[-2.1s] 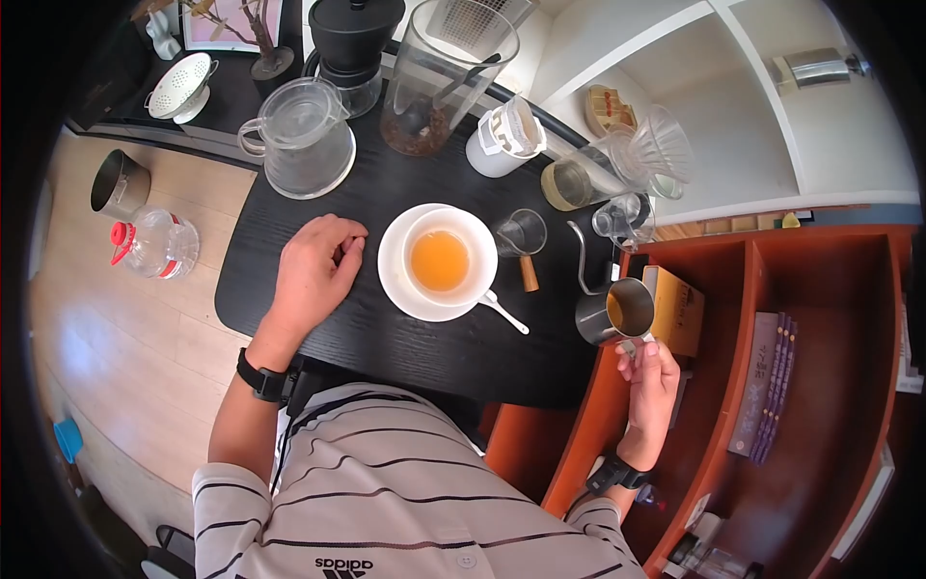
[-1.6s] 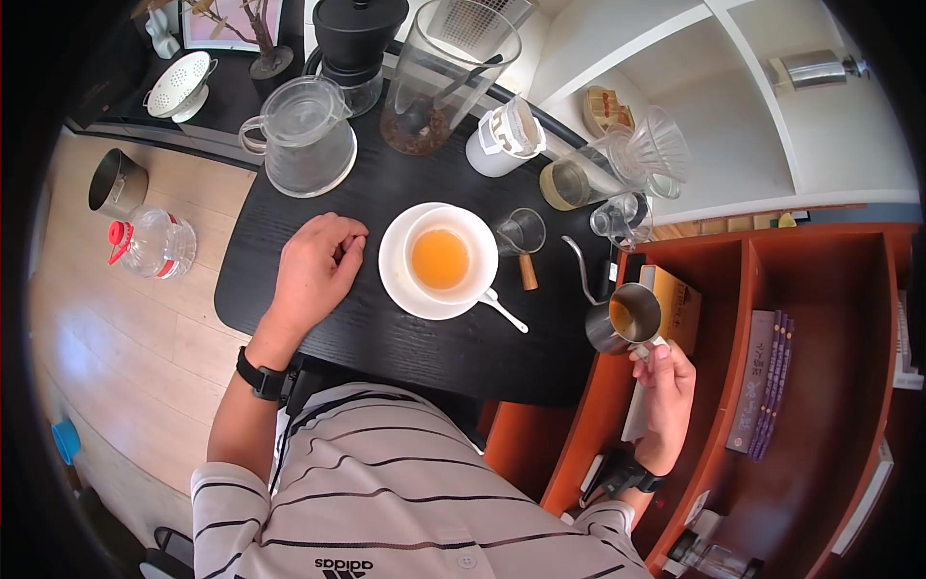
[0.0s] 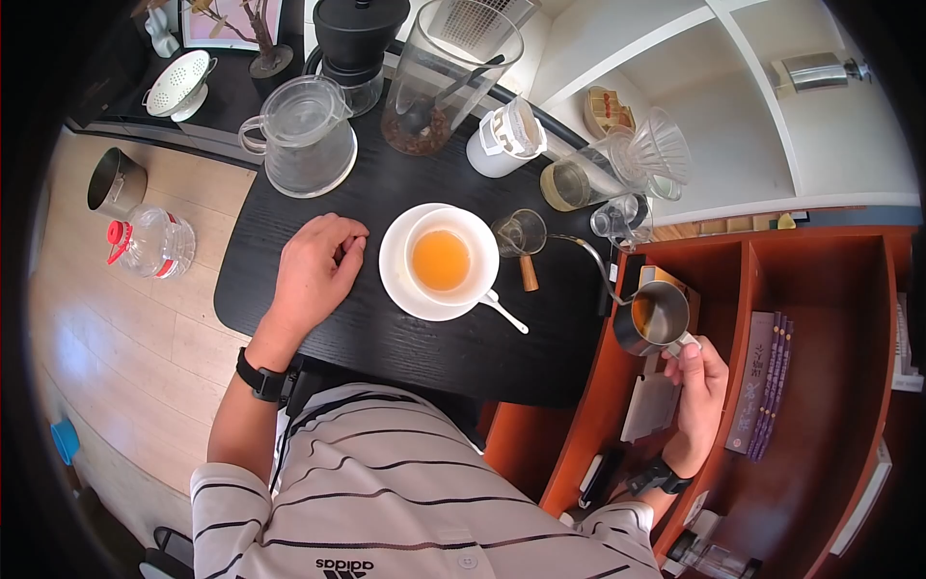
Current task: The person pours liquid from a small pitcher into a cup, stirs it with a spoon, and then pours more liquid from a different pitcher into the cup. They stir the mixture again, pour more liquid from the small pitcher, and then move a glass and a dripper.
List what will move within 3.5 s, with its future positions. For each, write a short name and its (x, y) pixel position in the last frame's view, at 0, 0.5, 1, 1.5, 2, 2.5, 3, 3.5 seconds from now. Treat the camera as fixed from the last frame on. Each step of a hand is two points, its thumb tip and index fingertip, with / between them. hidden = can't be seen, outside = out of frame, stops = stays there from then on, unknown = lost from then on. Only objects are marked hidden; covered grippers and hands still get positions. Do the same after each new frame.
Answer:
steel gooseneck pitcher: (653, 317) (663, 314) (652, 313) (642, 311) (622, 303) (608, 296) stops
right hand: (688, 341)/(668, 355) (700, 340)/(679, 352) (689, 336)/(671, 347) (678, 330)/(662, 346) (658, 321)/(645, 339) (644, 310)/(631, 330) stops

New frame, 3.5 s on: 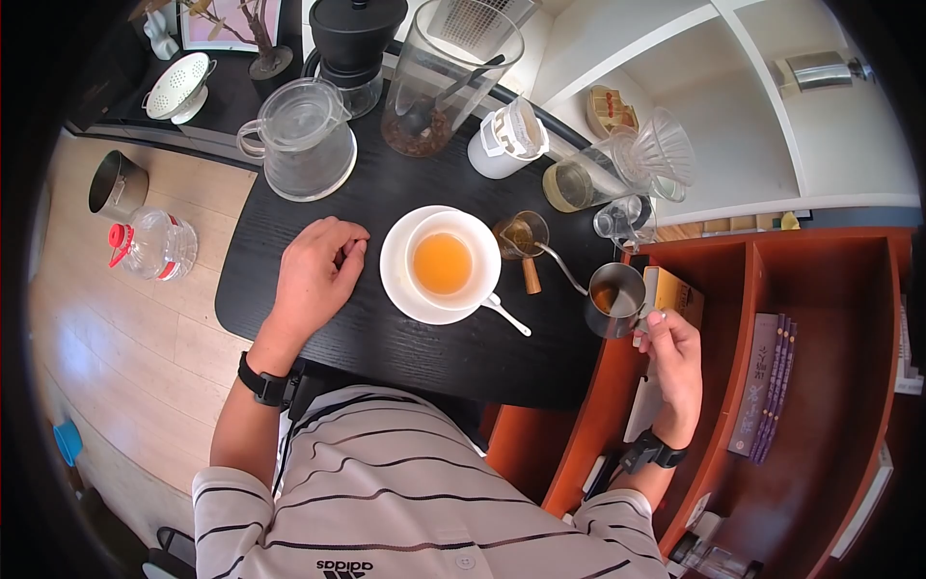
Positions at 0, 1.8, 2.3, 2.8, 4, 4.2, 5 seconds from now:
steel gooseneck pitcher: (615, 298) (681, 298) (616, 290) (647, 287) (618, 296) (625, 297) (587, 277)
right hand: (650, 312)/(640, 333) (720, 322)/(707, 335) (651, 305)/(645, 326) (680, 308)/(669, 326) (654, 315)/(641, 332) (658, 318)/(642, 333) (613, 301)/(596, 319)

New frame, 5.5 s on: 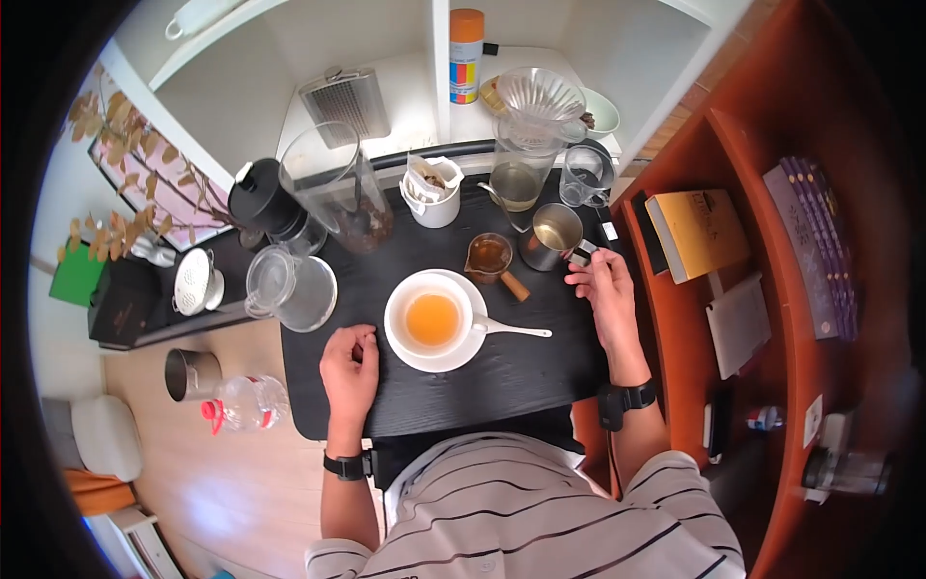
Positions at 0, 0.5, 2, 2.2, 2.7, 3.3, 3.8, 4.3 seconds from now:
right hand: (595, 252)/(584, 253) (554, 300)/(558, 299) (551, 305)/(555, 305) (551, 305)/(555, 305) (549, 303)/(554, 304) (546, 302)/(552, 303) stops

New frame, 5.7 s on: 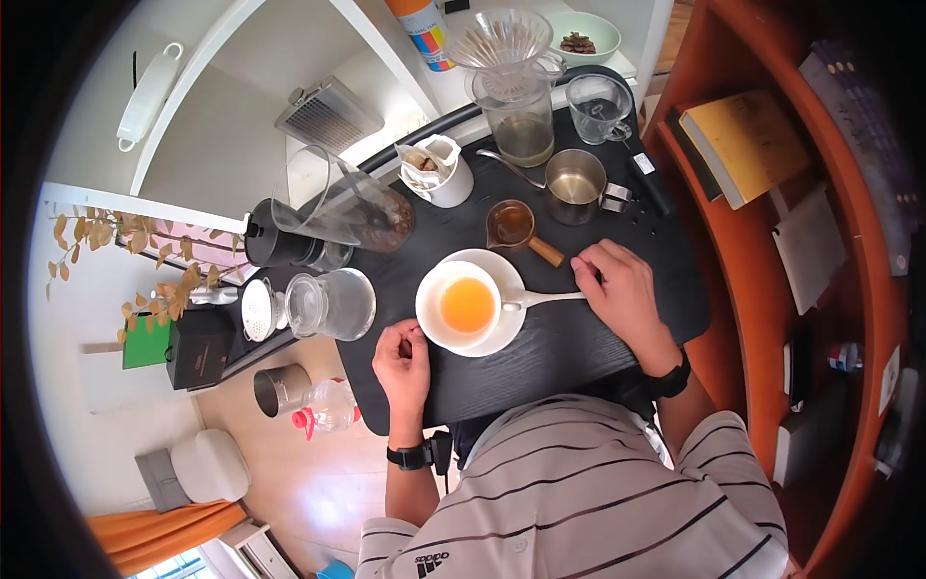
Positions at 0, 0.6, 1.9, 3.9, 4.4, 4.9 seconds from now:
small glass pitcher with wooden handle: (511, 226) (511, 226) (515, 229) (491, 246) stops
right hand: (577, 262)/(586, 266) (549, 245)/(565, 254) (545, 250)/(540, 268) (528, 277)/(528, 283) stops

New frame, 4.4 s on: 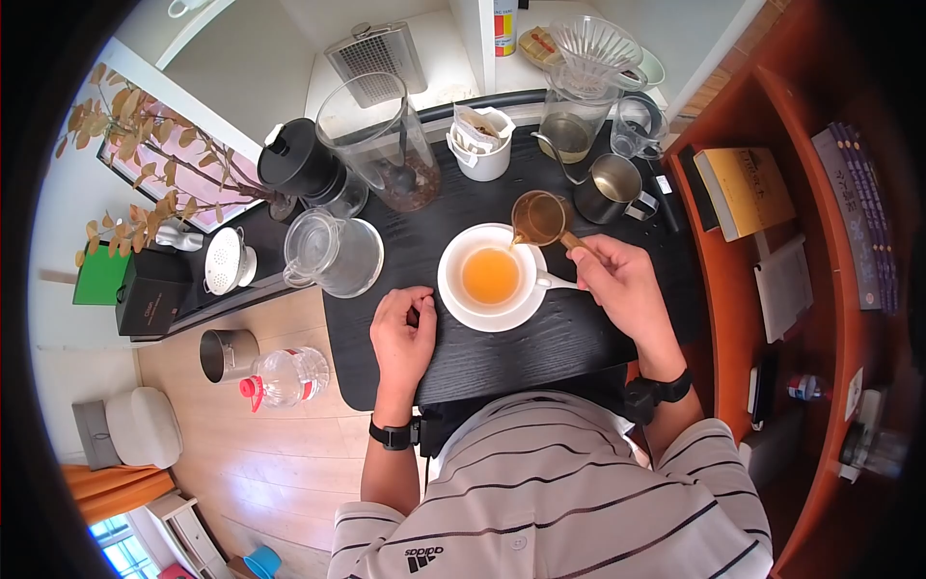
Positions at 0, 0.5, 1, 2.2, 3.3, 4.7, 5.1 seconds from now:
small glass pitcher with wooden handle: (538, 219) (539, 217) (540, 214) (489, 213) (543, 212) (538, 246) (537, 211)
right hand: (573, 253)/(566, 260) (573, 253)/(568, 258) (574, 250)/(569, 254) (530, 253)/(531, 243) (583, 253)/(586, 240) (579, 288)/(583, 271) (578, 254)/(582, 239)

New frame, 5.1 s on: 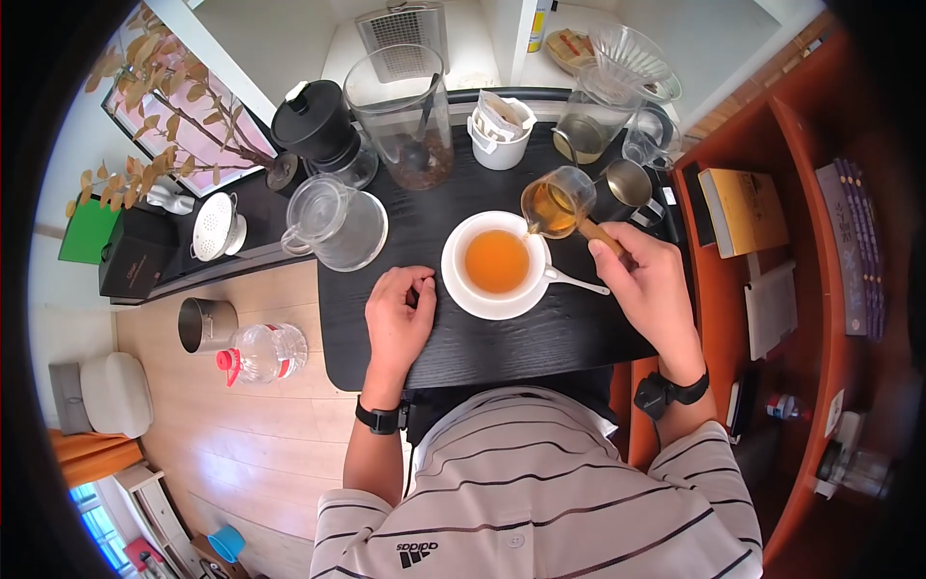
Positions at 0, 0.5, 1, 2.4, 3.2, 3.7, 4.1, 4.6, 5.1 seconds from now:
small glass pitcher with wooden handle: (557, 201) (497, 201) (542, 239) (555, 220) (536, 220) (567, 186) (546, 198) stops
left hand: (428, 282)/(428, 276) (428, 282)/(428, 276) (427, 279)/(428, 272) (426, 282)/(426, 276) (425, 284)/(424, 276) (423, 284)/(423, 278) (423, 284)/(423, 278) (423, 283)/(423, 280) (442, 261)/(437, 270)
right hand: (592, 249)/(595, 235) (538, 246)/(544, 233) (576, 285)/(581, 269) (589, 273)/(598, 249) (576, 271)/(578, 244) (596, 234)/(592, 221) (577, 216)/(566, 236) (621, 234)/(623, 244) (632, 234)/(634, 246)

